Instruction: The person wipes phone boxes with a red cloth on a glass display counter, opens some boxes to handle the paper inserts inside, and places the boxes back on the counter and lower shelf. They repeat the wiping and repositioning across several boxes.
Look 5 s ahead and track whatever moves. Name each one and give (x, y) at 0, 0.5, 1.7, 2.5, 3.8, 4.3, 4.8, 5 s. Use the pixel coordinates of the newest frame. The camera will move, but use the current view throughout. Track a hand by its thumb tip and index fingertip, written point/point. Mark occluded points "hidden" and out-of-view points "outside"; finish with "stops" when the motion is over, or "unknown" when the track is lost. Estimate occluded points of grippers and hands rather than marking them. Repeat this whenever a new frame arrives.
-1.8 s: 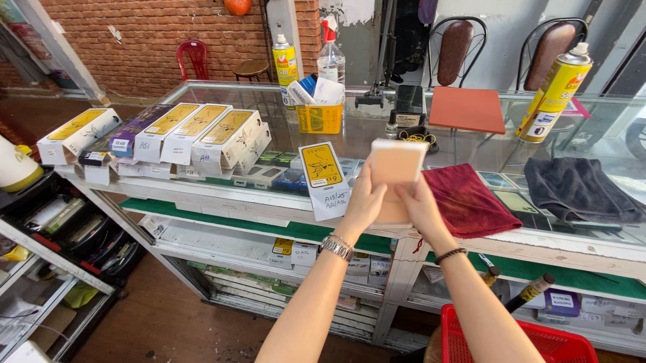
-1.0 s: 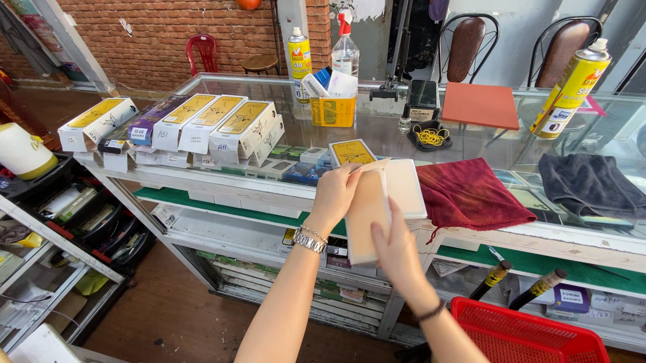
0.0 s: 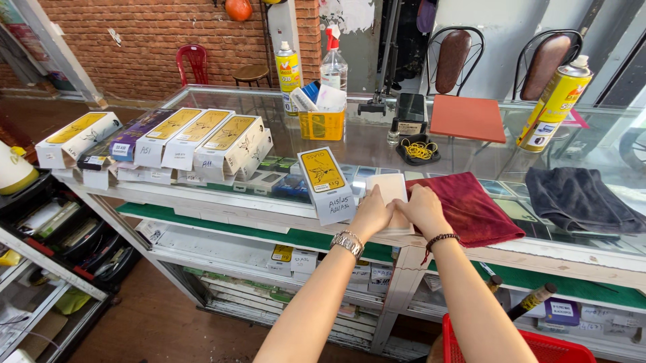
white and yellow screen protector box labelled A15/A25: (324, 179) (324, 179) (348, 184) (343, 191) (252, 286) (274, 252) stops
stack of beige and white inserts: (389, 200) (402, 177) (365, 223) (349, 221) hidden hidden hidden hidden
left hand: (401, 199)/(377, 178) (387, 182)/(389, 167) (355, 202)/(355, 196) (341, 206)/(341, 198) (253, 309)/(246, 289) (279, 261)/(274, 240) (287, 265)/(269, 243) (284, 271)/(280, 265)
right hand: (390, 199)/(406, 192) (406, 188)/(411, 175) (373, 209)/(401, 189) (394, 193)/(387, 190) (272, 294)/(277, 289) (284, 262)/(297, 248) (285, 284)/(300, 267) (281, 280)/(278, 272)

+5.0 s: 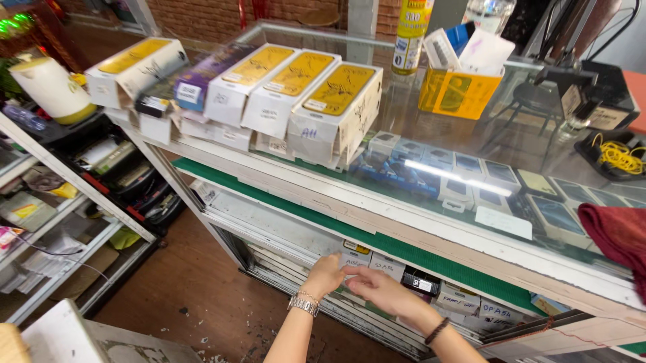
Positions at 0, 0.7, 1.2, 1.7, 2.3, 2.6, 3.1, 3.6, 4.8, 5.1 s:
white and yellow screen protector box labelled A11: (336, 103) (343, 107) (411, 169) (452, 183) (468, 212) (472, 217) (425, 257) (432, 232) (415, 178) (406, 207)
red cloth: (618, 240) (618, 240) (618, 240) outside (509, 200) (523, 190) (489, 228) (481, 210) (449, 228) (428, 230)
left hand: (348, 268)/(342, 258) (331, 154)/(329, 118) (397, 229)/(401, 188) (448, 218)/(372, 167) (464, 256)/(399, 191) (478, 262)/(401, 194) (398, 244)/(380, 230) (434, 243)/(378, 195) (376, 225)/(398, 213) (378, 222)/(401, 205)
right hand: (351, 286)/(344, 271) (401, 202)/(387, 190) (406, 177)/(413, 168) (563, 244)/(597, 216) (465, 192)/(468, 166) (464, 193)/(467, 164) (463, 214)/(471, 186) (444, 222)/(440, 181) (409, 256)/(400, 232) (391, 262)/(383, 224)

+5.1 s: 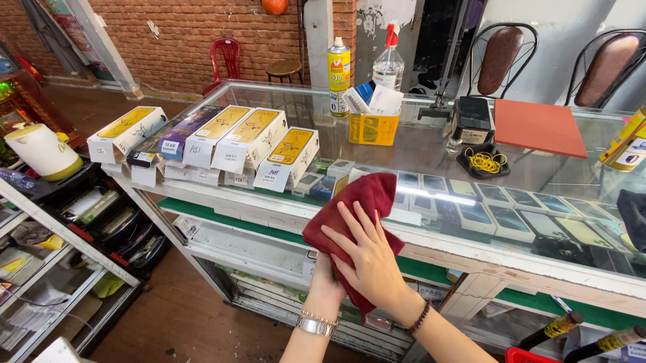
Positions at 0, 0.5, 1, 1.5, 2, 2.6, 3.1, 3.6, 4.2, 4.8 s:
white and yellow screen protector box labelled A11: (345, 214) (337, 253) (356, 225) (368, 214) (353, 196) (370, 216) (381, 204) (385, 121) (350, 177) (345, 177)
red cloth: (355, 227) (369, 223) (404, 212) (395, 236) (385, 254) (480, 221) (480, 221) (480, 221) (480, 221) (487, 213)
stack of beige and white inserts: hidden hidden hidden hidden hidden hidden hidden (401, 221) (439, 228) (411, 213)
left hand: (327, 229)/(347, 215) (331, 235)/(326, 231) (336, 229)/(329, 224) (338, 228)/(354, 221) (327, 215)/(324, 209) (340, 238)/(347, 239) (381, 229)/(366, 228) (383, 155)/(357, 139) (338, 167)/(325, 163) (409, 198)/(398, 191)
right hand: (333, 255)/(322, 226) (341, 236)/(334, 208) (382, 193)/(379, 182) (413, 211)/(394, 202) (393, 218)/(386, 212) (403, 231)/(402, 229) (420, 256)/(417, 238) (416, 213)/(404, 199) (454, 239)/(452, 228) (444, 218)/(446, 206)

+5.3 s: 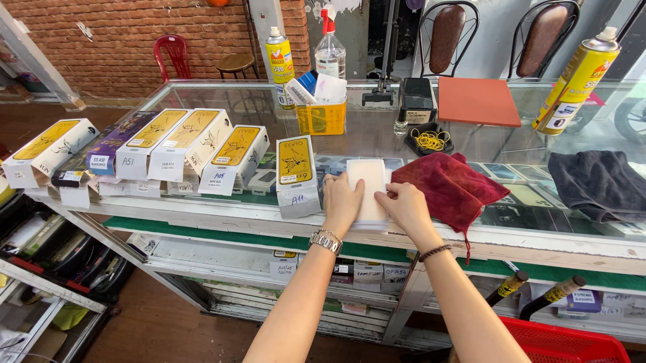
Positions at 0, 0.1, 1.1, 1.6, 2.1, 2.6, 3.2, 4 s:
stack of beige and white inserts: (368, 190) (368, 189) (346, 218) stops
stack of beige and white inserts: hidden hidden (372, 167) (378, 184) (379, 192) (380, 190) (371, 166) (372, 167)
left hand: (362, 183)/(348, 178) (362, 179)/(347, 174) (370, 181)/(366, 167) (352, 197)/(364, 191) (363, 202)/(368, 198) (343, 188)/(356, 185) (356, 155)/(353, 135) (367, 168)/(356, 138)
right hand: (378, 195)/(386, 187) (376, 193)/(384, 186) (376, 187)/(378, 173) (400, 188)/(401, 182) (409, 208)/(404, 198) (403, 208)/(397, 199) (376, 172)/(388, 141) (383, 176)/(403, 141)

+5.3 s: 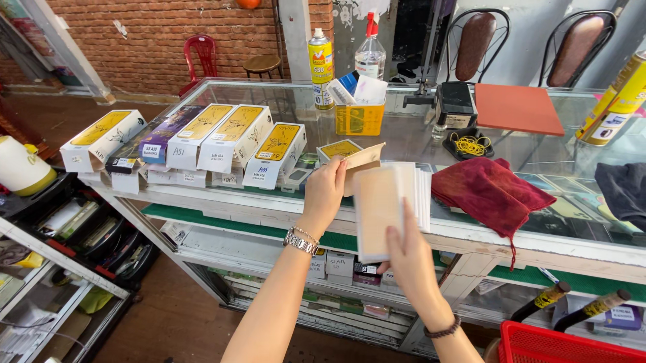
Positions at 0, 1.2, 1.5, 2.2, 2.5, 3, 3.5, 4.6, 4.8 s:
white and yellow screen protector box labelled A11: (344, 158) (327, 167) (327, 167) (327, 167) (327, 167) (327, 167) (338, 158) (337, 176) (337, 176)
stack of beige and white inserts: (421, 198) (421, 198) (421, 198) (421, 198) (421, 198) (421, 198) (421, 198) (407, 200) (412, 200)
stack of beige and white inserts: hidden (400, 188) (398, 183) (405, 186) (410, 182) (402, 218) (362, 218) hidden hidden
left hand: (344, 163)/(344, 166) (396, 192)/(381, 196) (395, 189)/(380, 178) (387, 188)/(385, 168) (403, 195)/(400, 179) (308, 206)/(324, 173) (336, 171)/(336, 173) (338, 176)/(343, 175) (414, 191)/(399, 175)
right hand: (390, 232)/(403, 204) (419, 196)/(421, 200) (410, 194)/(410, 198) (415, 200)/(423, 175) (406, 203)/(413, 185) (409, 224)/(405, 211) (368, 228)/(377, 204) (431, 194)/(433, 193) (424, 195)/(436, 196)

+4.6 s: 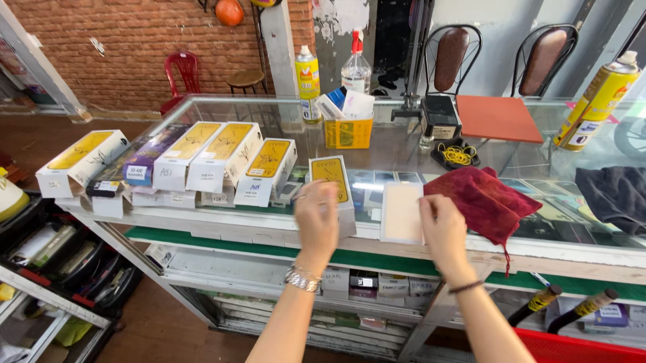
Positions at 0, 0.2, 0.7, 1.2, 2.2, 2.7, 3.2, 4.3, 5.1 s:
white and yellow screen protector box labelled A11: (332, 189) (332, 189) (332, 189) (332, 189) (352, 184) (351, 194) (290, 221) (286, 275) (292, 278)
stack of beige and white inserts: (403, 213) (405, 213) (407, 183) (403, 212) (362, 212) hidden hidden hidden hidden
left hand: (332, 191)/(336, 190) (407, 202)/(390, 187) (391, 189)/(393, 178) (319, 239)/(331, 194) (358, 198)/(359, 192) (360, 231)/(328, 182) (301, 273)/(265, 228) (288, 286)/(279, 258) (301, 285)/(287, 255)
right hand: (423, 204)/(425, 203) (415, 205)/(426, 205) (406, 199)/(411, 178) (413, 227)/(414, 206) (364, 219)/(376, 195) (374, 211)/(368, 204) (318, 247)/(315, 225) (294, 292)/(310, 284) (325, 294)/(321, 269)

